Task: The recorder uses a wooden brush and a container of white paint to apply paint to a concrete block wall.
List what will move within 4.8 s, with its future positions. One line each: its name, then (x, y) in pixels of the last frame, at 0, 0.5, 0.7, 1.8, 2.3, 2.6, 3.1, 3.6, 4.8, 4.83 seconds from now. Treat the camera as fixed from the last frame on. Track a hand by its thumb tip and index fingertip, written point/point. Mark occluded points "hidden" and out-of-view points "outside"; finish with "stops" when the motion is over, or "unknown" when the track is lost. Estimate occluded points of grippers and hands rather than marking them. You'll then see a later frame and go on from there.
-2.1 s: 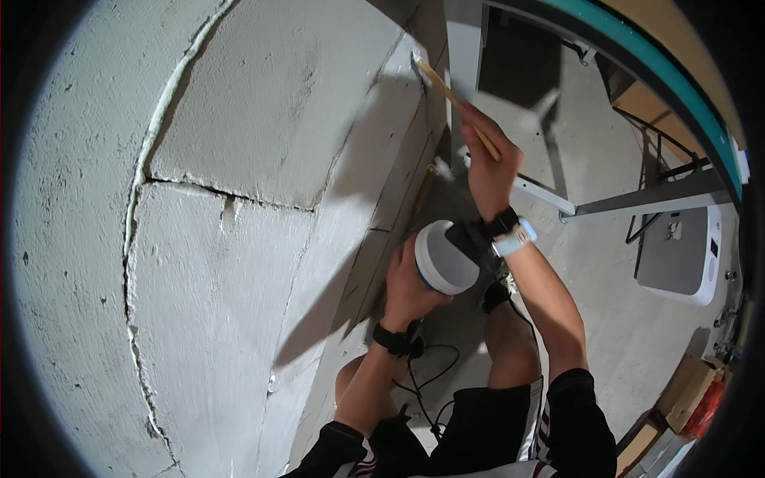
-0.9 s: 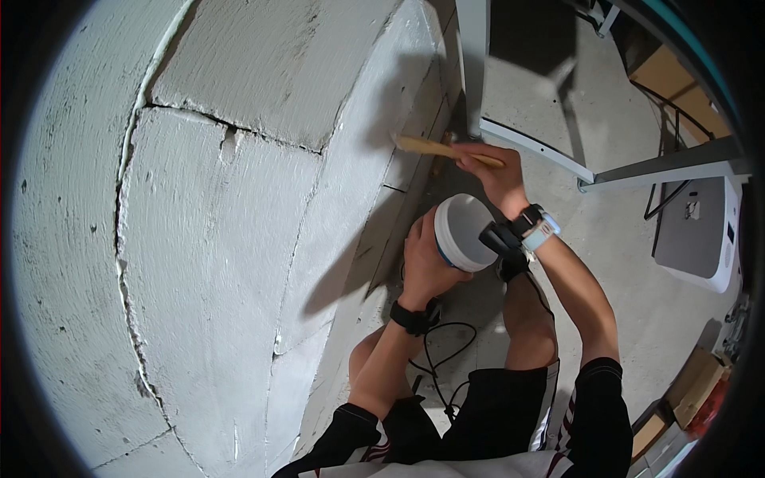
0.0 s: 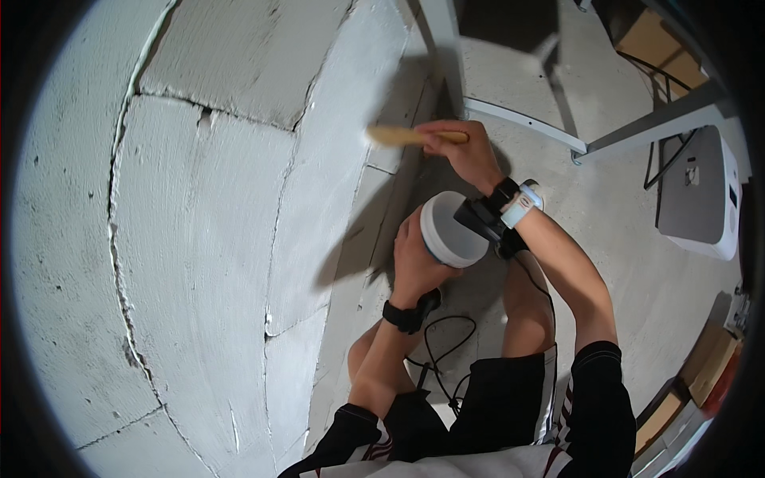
wooden paintbrush: (415, 137) (410, 122) (485, 153) outside outside outside outside outside outside outside
white plastic paint container: (453, 231) (431, 253) (448, 276) outside outside outside outside outside outside outside
left hand: (457, 268)/(430, 206) (444, 290)/(404, 232) (455, 319)/(425, 250) outside outside outside outside outside outside outside
right hand: (426, 134)/(416, 129) (424, 131)/(413, 127) (501, 166)/(490, 154) unknown

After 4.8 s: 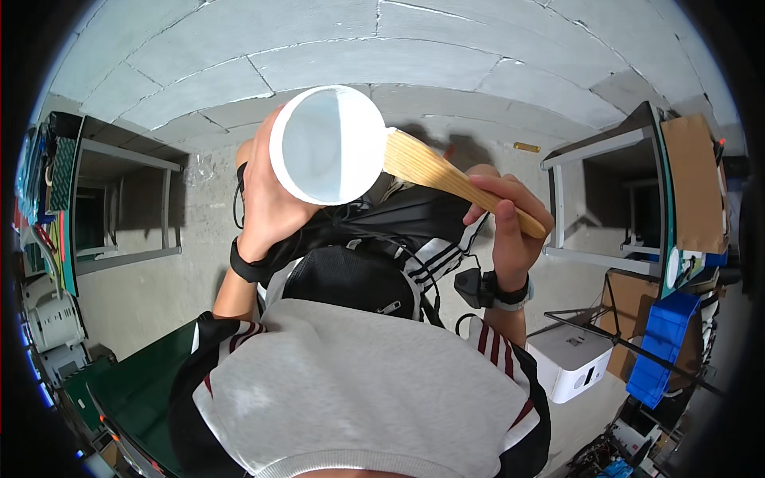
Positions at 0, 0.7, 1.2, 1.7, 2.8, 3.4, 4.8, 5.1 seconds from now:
wooden paintbrush: (458, 183) (451, 172) (460, 167) (430, 156) (350, 162) (401, 124) (292, 132) (314, 108)
white plastic paint container: (329, 146) (332, 145) (332, 140) (327, 136) (284, 148) (292, 129) (304, 121) (304, 122)
left hand: (335, 185)/(295, 106) (332, 180)/(296, 111) (341, 180)/(296, 101) (334, 178)/(281, 107) (307, 183)/(237, 132) (312, 163)/(246, 111) (323, 156)/(256, 96) (322, 156)/(257, 98)
right hand: (501, 199)/(472, 179) (485, 183)/(464, 166) (484, 178)/(464, 164) (454, 174)/(436, 158) (369, 195)/(348, 183) (477, 135)/(441, 118) (302, 141)/(291, 127) (324, 116)/(318, 106)

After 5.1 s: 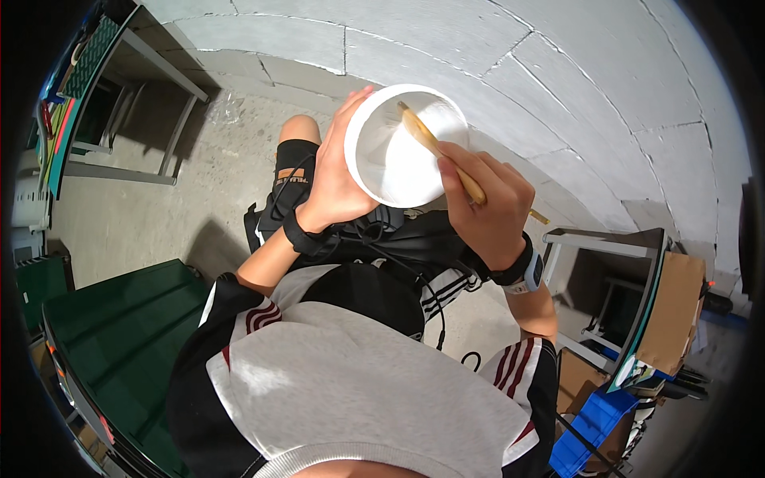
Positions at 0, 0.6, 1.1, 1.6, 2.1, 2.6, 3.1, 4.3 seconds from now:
wooden paintbrush: (438, 149) (444, 156) (444, 162) (431, 171) (434, 170) (473, 173) (495, 151) (467, 141)
white plastic paint container: (406, 146) (404, 152) (402, 156) (399, 160) (394, 156) (395, 152) (399, 146) (343, 137)
left hand: (403, 184)/(371, 95) (404, 186)/(379, 106) (400, 192)/(374, 111) (392, 194)/(372, 119) (397, 195)/(370, 117) (394, 196)/(377, 124) (398, 185)/(382, 120) (352, 182)/(319, 118)
right hand: (443, 162)/(443, 151) (450, 167)/(452, 159) (445, 170)/(448, 164) (436, 175)/(436, 168) (441, 177)/(441, 172) (501, 186)/(489, 175) (523, 165)/(509, 158) (467, 153)/(466, 152)

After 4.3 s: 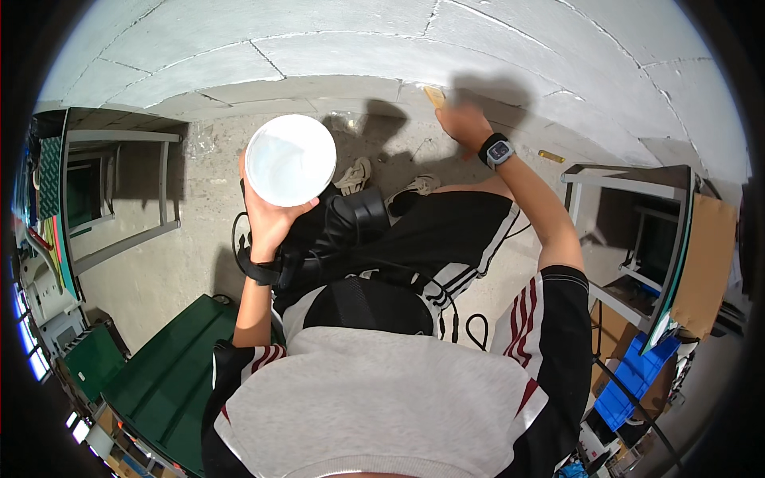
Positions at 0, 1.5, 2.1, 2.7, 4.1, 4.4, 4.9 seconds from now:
wooden paintbrush: (442, 105) (423, 108) (427, 106) (456, 116) (368, 183) (376, 180) (382, 200)
white plastic paint container: (290, 160) (295, 164) (295, 166) (305, 160) (331, 186) (328, 182) (325, 174)
left hand: (316, 204)/(260, 150) (319, 208)/(263, 151) (319, 210)/(261, 151) (330, 202)/(273, 145) (340, 210)/(282, 158) (343, 209)/(278, 155) (344, 206)/(279, 153)
right hand: (446, 118)/(444, 118) (433, 137)/(433, 132) (432, 133)/(434, 130) (466, 142)/(459, 124) (382, 177)/(374, 173) (406, 175)/(386, 173) (429, 220)/(407, 212)

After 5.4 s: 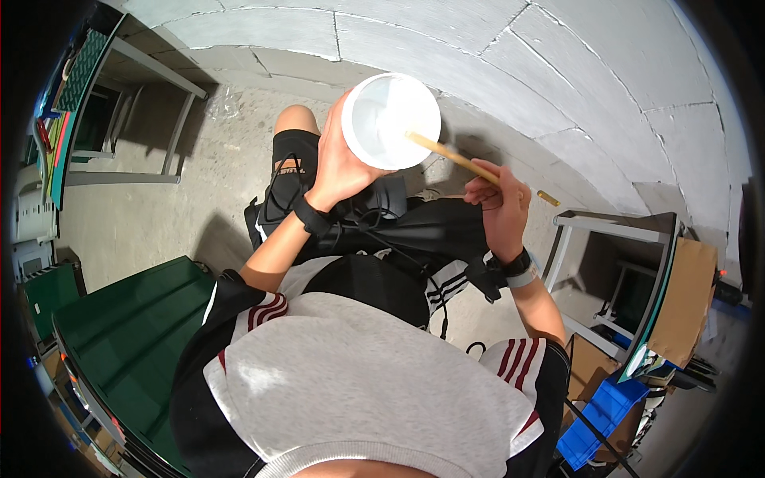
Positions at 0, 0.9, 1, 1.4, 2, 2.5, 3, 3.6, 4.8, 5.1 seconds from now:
wooden paintbrush: (452, 155) (472, 129) (470, 124) (468, 121) (468, 119) (471, 121) (469, 124) (467, 125) (458, 125) (448, 125)
white plastic paint container: (391, 122) (425, 120) (417, 121) (402, 116) (338, 91) (284, 102) (285, 101) (289, 104) (291, 112) (291, 111)
left hand: (399, 163)/(362, 91) (424, 146)/(411, 100) (417, 147)/(403, 102) (401, 144)/(387, 98) (350, 138)/(318, 78) (307, 144)/(266, 101) (299, 143)/(272, 101) (308, 147)/(276, 101) (314, 156)/(273, 111) (316, 155)/(274, 108)
right hand: (502, 170)/(473, 163) (502, 145)/(488, 139) (497, 139)/(484, 133) (484, 126)/(474, 124) (486, 126)/(476, 124) (489, 134)/(481, 130) (485, 142)/(476, 135) (483, 135)/(475, 132) (474, 138)/(466, 135) (464, 135)/(457, 133)

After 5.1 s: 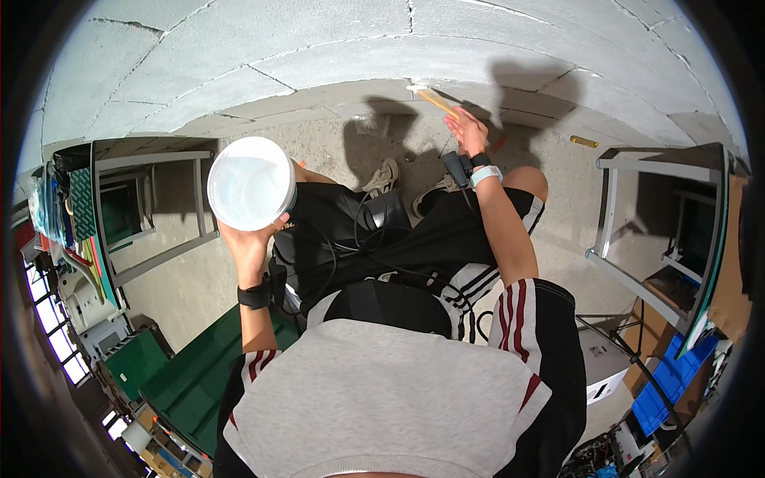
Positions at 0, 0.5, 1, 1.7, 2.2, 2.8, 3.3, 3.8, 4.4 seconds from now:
wooden paintbrush: (440, 104) (452, 104) (454, 107) (482, 112) (432, 104) (462, 113) (470, 113) (471, 105) (461, 107)
white plastic paint container: (251, 184) (256, 178) (255, 181) (252, 178) (254, 180) (255, 181) (255, 182) (260, 178) (268, 172)
right hand: (459, 110)/(453, 109) (471, 119)/(460, 114) (467, 120)/(460, 116) (496, 130)/(489, 119) (454, 120)/(448, 109) (472, 130)/(471, 122) (481, 131)/(480, 125) (485, 125)/(484, 118) (478, 124)/(478, 123)

